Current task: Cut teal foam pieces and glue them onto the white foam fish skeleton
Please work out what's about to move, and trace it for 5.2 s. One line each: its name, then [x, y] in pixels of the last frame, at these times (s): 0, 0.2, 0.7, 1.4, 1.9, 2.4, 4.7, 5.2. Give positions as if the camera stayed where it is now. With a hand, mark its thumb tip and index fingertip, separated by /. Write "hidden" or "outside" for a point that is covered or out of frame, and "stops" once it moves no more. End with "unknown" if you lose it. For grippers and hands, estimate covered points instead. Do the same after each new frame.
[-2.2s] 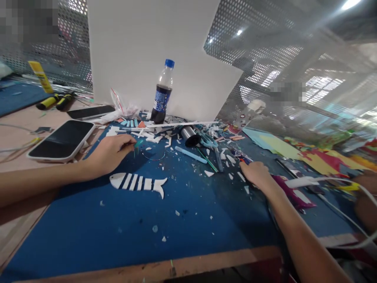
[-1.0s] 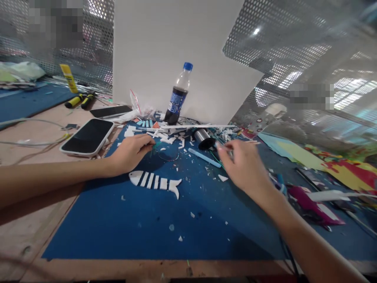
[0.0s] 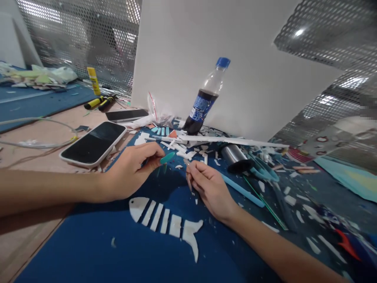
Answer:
piece of thin clear line: [182, 161] [181, 161] [181, 160] [180, 158] [180, 159] [181, 160] [187, 179] [186, 182]

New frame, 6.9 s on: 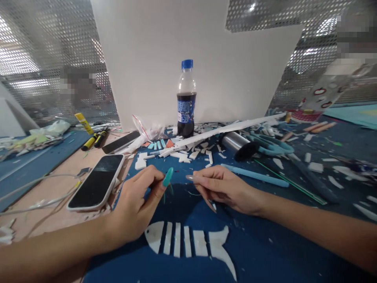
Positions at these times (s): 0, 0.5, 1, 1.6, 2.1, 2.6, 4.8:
light blue scissors: [268, 145] [268, 145] [268, 145] [268, 145] [268, 145] [268, 145] [255, 175]
left hand: [162, 180]/[162, 189] [161, 181]/[161, 191] [162, 180]/[162, 190] [161, 181]/[161, 192] [161, 182]/[161, 191] [162, 180]/[163, 190] [158, 165]/[155, 176]

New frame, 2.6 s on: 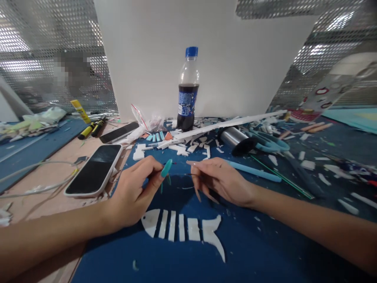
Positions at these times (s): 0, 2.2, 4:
light blue scissors: [265, 141] hidden [239, 246]
piece of thin clear line: [185, 175] [189, 171] [186, 167]
left hand: [160, 169]/[160, 178] [156, 155]/[153, 165] [159, 161]/[155, 170]

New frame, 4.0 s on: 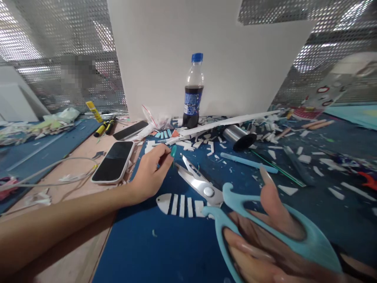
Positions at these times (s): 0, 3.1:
piece of thin clear line: [193, 160] [194, 172]
left hand: [171, 155]/[167, 162] [173, 170]/[171, 178]

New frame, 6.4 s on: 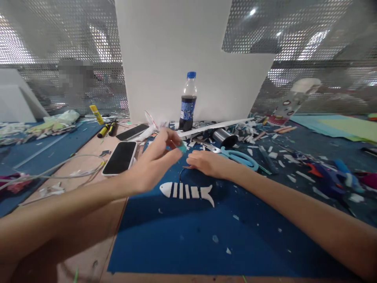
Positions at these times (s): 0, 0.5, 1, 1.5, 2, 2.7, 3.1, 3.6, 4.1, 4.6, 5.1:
white foam fish skeleton: [187, 191] [187, 191] [187, 191] [187, 191] [187, 191] [189, 196] [198, 187] [198, 186] [196, 185] stops
piece of thin clear line: [183, 171] [187, 155] [187, 153] [188, 151] [187, 147] [193, 139] [190, 141] [187, 150] [182, 153] stops
right hand: [190, 166]/[193, 169] [188, 148]/[196, 156] [189, 143]/[192, 156] [188, 147]/[186, 141] [194, 145]/[186, 143] [197, 137]/[195, 135] [196, 137]/[195, 137] [189, 147]/[188, 146] [186, 152]/[185, 150] stops

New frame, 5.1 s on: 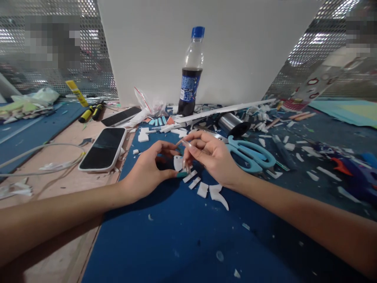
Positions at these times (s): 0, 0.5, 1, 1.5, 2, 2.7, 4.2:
white foam fish skeleton: [194, 182] [194, 182] [195, 184] [195, 191] [197, 197] [195, 182] [198, 184]
piece of thin clear line: [182, 147] [180, 148] [179, 150] [173, 155] [173, 155] [174, 162] [181, 162]
left hand: [179, 170]/[175, 150] [178, 171]/[176, 151] [177, 173]/[177, 151] [186, 178]/[178, 149] [184, 170]/[176, 145] [176, 157]/[165, 128] [176, 162]/[170, 137]
right hand: [187, 145]/[186, 142] [185, 146]/[183, 144] [182, 147]/[184, 144] [178, 157]/[178, 147] [178, 156]/[171, 147] [179, 169]/[170, 135] [177, 157]/[177, 148]

